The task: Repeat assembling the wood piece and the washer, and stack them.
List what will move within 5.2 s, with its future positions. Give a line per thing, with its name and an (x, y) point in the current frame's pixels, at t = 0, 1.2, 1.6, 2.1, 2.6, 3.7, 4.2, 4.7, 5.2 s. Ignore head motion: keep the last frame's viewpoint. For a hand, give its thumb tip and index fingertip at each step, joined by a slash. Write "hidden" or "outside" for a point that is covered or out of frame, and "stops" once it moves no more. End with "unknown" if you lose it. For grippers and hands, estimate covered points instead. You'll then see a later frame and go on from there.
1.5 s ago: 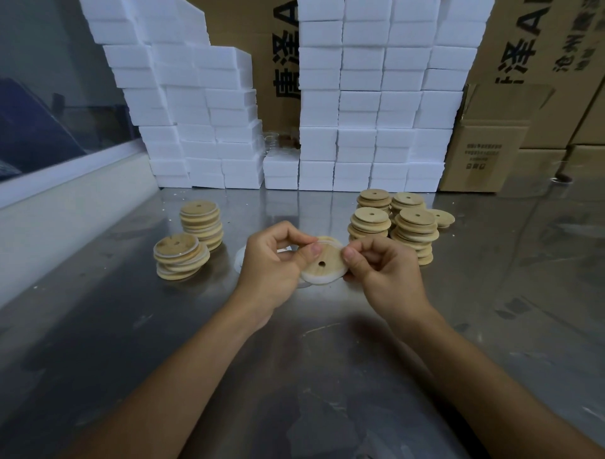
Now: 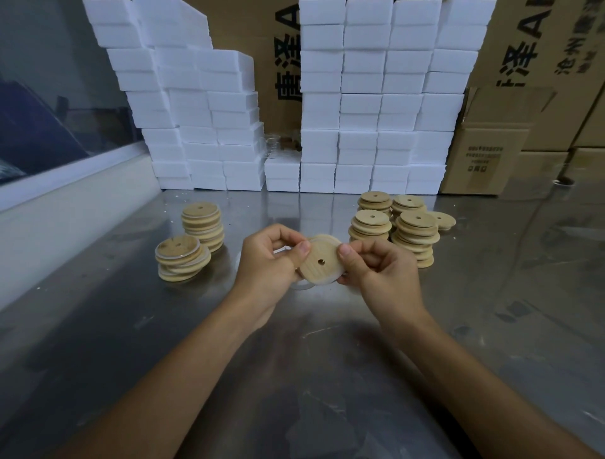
round wooden lid: (321, 260) (326, 260) (324, 253) (324, 258) (317, 266) (316, 257) (325, 262) (329, 256) (314, 231)
left hand: (306, 244)/(304, 247) (319, 254)/(310, 246) (314, 246)/(305, 240) (313, 251)/(305, 246) (319, 254)/(322, 246) (311, 244)/(307, 239) (306, 248)/(306, 251) (309, 252)/(305, 254) (289, 243)/(293, 248)
right hand: (342, 247)/(341, 253) (345, 255)/(347, 260) (349, 249)/(346, 253) (350, 258)/(348, 263) (333, 258)/(334, 261) (337, 256)/(337, 260) (340, 252)/(342, 248) (339, 256)/(349, 255) (335, 254)/(338, 264)

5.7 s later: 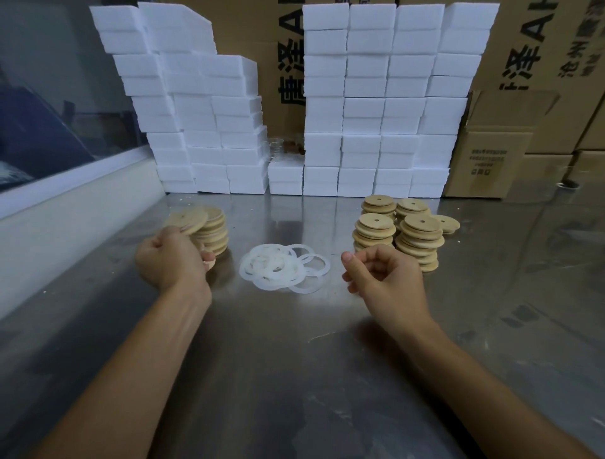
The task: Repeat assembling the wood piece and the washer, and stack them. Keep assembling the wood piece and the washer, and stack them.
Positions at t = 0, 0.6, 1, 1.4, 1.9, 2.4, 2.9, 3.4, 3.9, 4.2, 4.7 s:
round wooden lid: (187, 221) (185, 242) stops
round wooden lid: (375, 222) (375, 222) (375, 222) (373, 222) (363, 232) (317, 267) (327, 273) (321, 270) (322, 274) stops
translucent white washer: hidden hidden hidden hidden (306, 255) (315, 265) (322, 275) (309, 269) (320, 273) stops
left hand: (179, 238)/(186, 236) (182, 257)/(186, 252) (287, 255)/(278, 257) (292, 277)/(293, 279) (280, 241)/(289, 251) (296, 252)/(308, 256) (313, 259)/(314, 263) (309, 259)/(308, 258) (316, 259)/(314, 260) (309, 260)/(310, 261) (306, 261)/(302, 262)
right hand: (345, 254)/(349, 266) (348, 253)/(351, 265) (371, 248)/(380, 237) (355, 248)/(370, 213) (374, 247)/(367, 224) (333, 267)/(311, 265) (337, 250)/(337, 262) (323, 262)/(331, 253) (333, 262)/(334, 262) (334, 267)/(337, 267) (334, 271)/(335, 273)

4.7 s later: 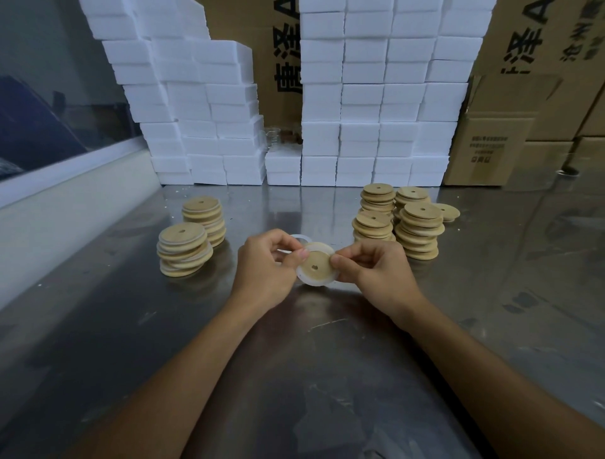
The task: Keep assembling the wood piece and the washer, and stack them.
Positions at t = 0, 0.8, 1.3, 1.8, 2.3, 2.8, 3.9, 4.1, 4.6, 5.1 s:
round wooden lid: (317, 264) (319, 264) (319, 265) (317, 260) (316, 248) (323, 251) (323, 242) (320, 241) (320, 244) (320, 252)
translucent white washer: (317, 265) (319, 266) (319, 269) (318, 264) (316, 252) (323, 254) (323, 246) (320, 244) (320, 247) (320, 254)
left hand: (304, 250)/(301, 251) (314, 252)/(313, 251) (311, 253)/(309, 253) (306, 249)/(303, 251) (302, 241)/(300, 243) (307, 245)/(303, 246) (302, 239)/(300, 242) (300, 241)/(299, 242) (304, 239)/(298, 239) (311, 241)/(309, 239)
right hand: (334, 259)/(334, 262) (330, 249)/(331, 252) (331, 255)/(332, 257) (334, 255)/(333, 258) (338, 248)/(337, 251) (344, 246)/(344, 246) (344, 242)/(344, 247) (342, 240)/(341, 246) (343, 247)/(343, 251) (338, 241)/(340, 250)

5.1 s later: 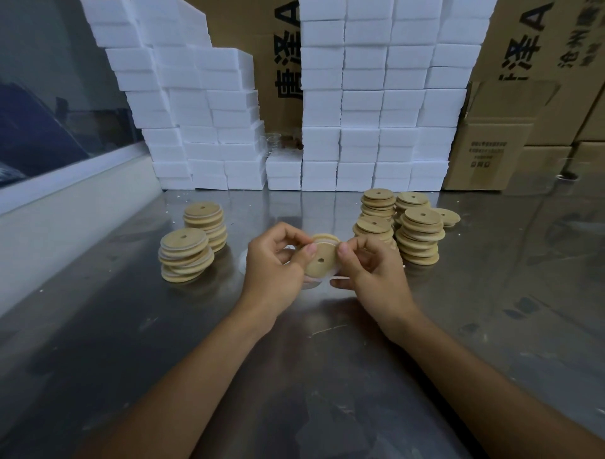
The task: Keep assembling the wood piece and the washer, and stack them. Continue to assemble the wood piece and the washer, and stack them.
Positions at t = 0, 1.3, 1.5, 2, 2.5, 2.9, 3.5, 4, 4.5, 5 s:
round wooden lid: (321, 257) (328, 250) (322, 261) (323, 263) (326, 260) (324, 253) (328, 252) (287, 217) (185, 224) (183, 230)
left hand: (312, 246)/(310, 244) (310, 248)/(305, 248) (316, 247)/(315, 243) (317, 253)/(318, 250) (313, 250)/(311, 250) (311, 248)/(306, 251) (302, 249)/(303, 255) (261, 221)/(266, 225) (191, 249)/(210, 234) (271, 234)/(264, 243)
right hand: (339, 247)/(341, 256) (347, 252)/(347, 256) (343, 253)/(344, 256) (337, 247)/(339, 255) (343, 246)/(344, 255) (345, 246)/(344, 255) (351, 238)/(347, 251) (349, 242)/(345, 257) (345, 245)/(343, 261) (365, 241)/(371, 242)

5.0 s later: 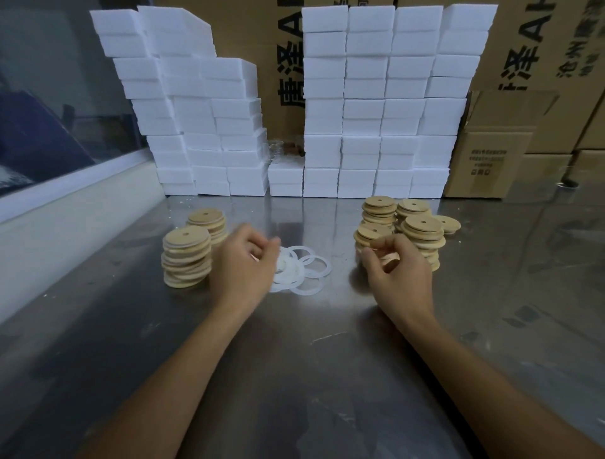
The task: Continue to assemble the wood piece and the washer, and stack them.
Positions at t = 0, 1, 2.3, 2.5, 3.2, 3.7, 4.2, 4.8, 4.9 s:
round wooden lid: (374, 232) (368, 241) (354, 250) (329, 267) (319, 272) stops
translucent white washer: hidden hidden (323, 262) (321, 269) (316, 269) (314, 271) stops
left hand: (272, 241)/(266, 249) (280, 272)/(283, 277) (301, 254)/(309, 260) (308, 261)/(313, 270) (303, 260)/(298, 256) (301, 264)/(303, 259) stops
right hand: (366, 248)/(372, 249) (359, 247)/(368, 229) (349, 240)/(339, 249) (335, 238)/(320, 264) (327, 254)/(331, 270) (327, 260)/(331, 260) (326, 258)/(324, 260) (330, 262)/(330, 265) (331, 263)/(332, 266)

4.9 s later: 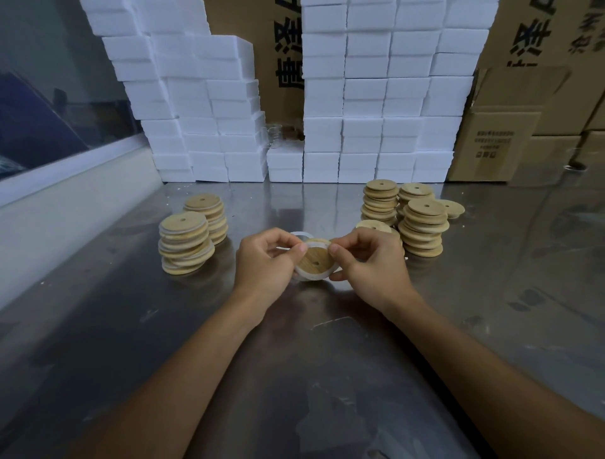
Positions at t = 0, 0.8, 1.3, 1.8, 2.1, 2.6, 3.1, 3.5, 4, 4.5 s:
round wooden lid: (316, 259) (313, 258) (313, 257) (307, 262) (303, 261) (315, 255) (313, 261) (305, 263) stops
translucent white washer: (316, 260) (313, 259) (313, 259) (307, 265) (304, 264) (314, 258) (316, 264) (308, 265) stops
left hand: (302, 245)/(304, 248) (296, 245)/(299, 246) (293, 243)/(297, 246) (307, 247)/(306, 249) (301, 249)/(298, 248) (312, 245)/(306, 236) (314, 257)/(304, 251) (320, 272)/(310, 266) (319, 266)/(315, 256) (318, 268)/(317, 255)
right hand: (332, 247)/(333, 251) (331, 247)/(331, 250) (329, 249)/(329, 251) (320, 250)/(322, 253) (321, 257)/(325, 261) (329, 245)/(333, 246) (330, 250)/(331, 253) (320, 250)/(322, 251) (323, 248)/(323, 250) (329, 249)/(328, 255)

